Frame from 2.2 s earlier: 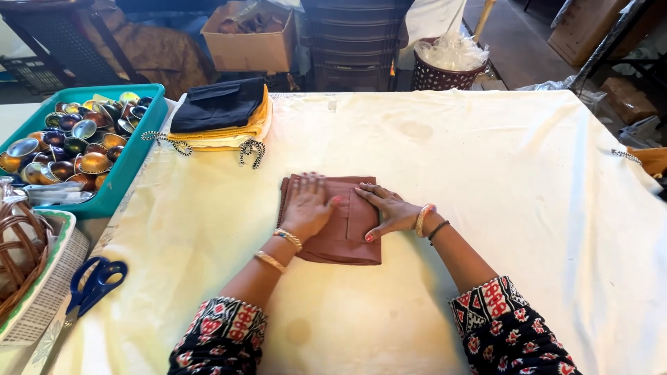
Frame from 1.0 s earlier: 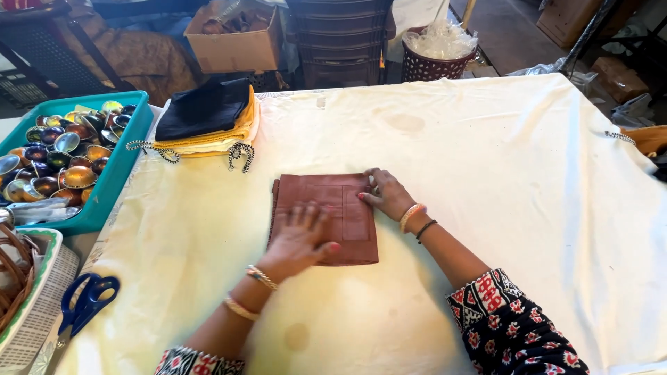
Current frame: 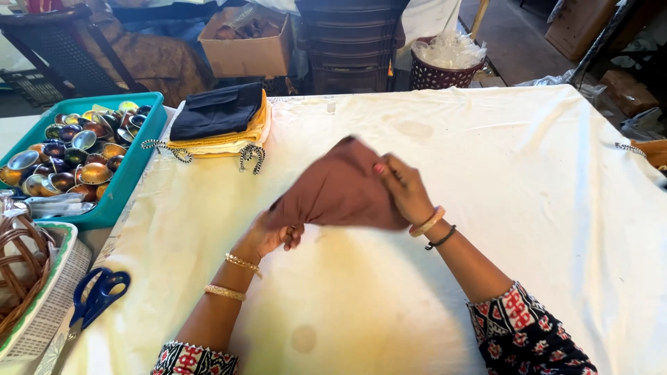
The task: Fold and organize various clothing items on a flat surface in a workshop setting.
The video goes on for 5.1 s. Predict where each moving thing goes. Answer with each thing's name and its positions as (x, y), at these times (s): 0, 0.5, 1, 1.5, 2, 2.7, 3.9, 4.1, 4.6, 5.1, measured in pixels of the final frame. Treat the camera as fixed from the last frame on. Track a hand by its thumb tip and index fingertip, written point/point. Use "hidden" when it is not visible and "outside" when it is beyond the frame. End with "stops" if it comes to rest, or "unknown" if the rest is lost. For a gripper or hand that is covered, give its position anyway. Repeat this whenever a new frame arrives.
folded reddish-brown shorts: (339, 193) (359, 221) (354, 222) (354, 222) (354, 222) (354, 224) (341, 228) (339, 233) (317, 214) (227, 67)
left hand: (289, 211)/(297, 213) (305, 219)/(303, 210) (386, 259)/(369, 217) (354, 289)/(351, 253) (338, 319)/(351, 321) (330, 249)/(324, 248) (282, 228)/(286, 215) (305, 232)/(275, 197) (279, 227)/(286, 184) (227, 108)/(197, 61)
right hand: (375, 171)/(375, 179) (377, 189)/(378, 185) (376, 191)/(379, 188) (374, 191)/(379, 189) (376, 189)/(380, 186) (375, 190)/(378, 187) (386, 202)/(379, 199) (368, 216)/(367, 188) (353, 217)/(341, 202) (289, 80)/(284, 64)

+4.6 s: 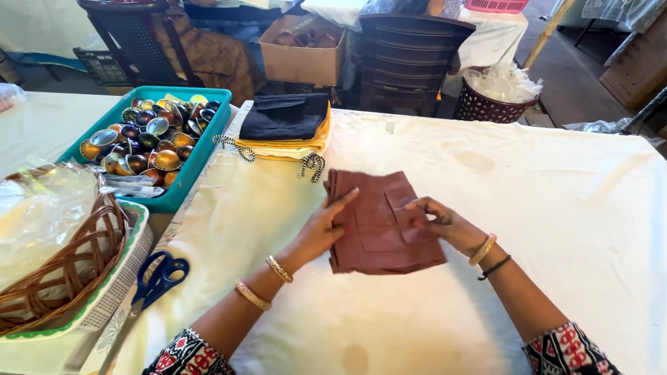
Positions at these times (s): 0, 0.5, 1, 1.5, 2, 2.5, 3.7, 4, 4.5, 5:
folded reddish-brown shorts: (381, 223) (318, 71) (294, 108) (295, 114) (291, 112) (293, 113) (285, 114) (283, 109) (295, 117) (290, 120)
folded navy garment: (285, 117) (285, 117) (285, 117) (285, 117) (285, 117) (285, 117) (315, 123) (315, 117) (337, 134) (337, 134)
left hand: (341, 230)/(357, 190) (306, 109)/(291, 62) (296, 122)/(271, 106) (287, 128)/(263, 118) (354, 197)/(352, 186) (320, 133)/(317, 116) (307, 123)/(302, 119) (301, 108)/(300, 106) (323, 131)/(323, 121) (315, 130)/(295, 111)
right hand: (414, 232)/(404, 215) (372, 91)/(371, 75) (361, 178)/(358, 172) (358, 187)/(354, 177) (357, 199)/(351, 180) (379, 241)/(371, 215) stops

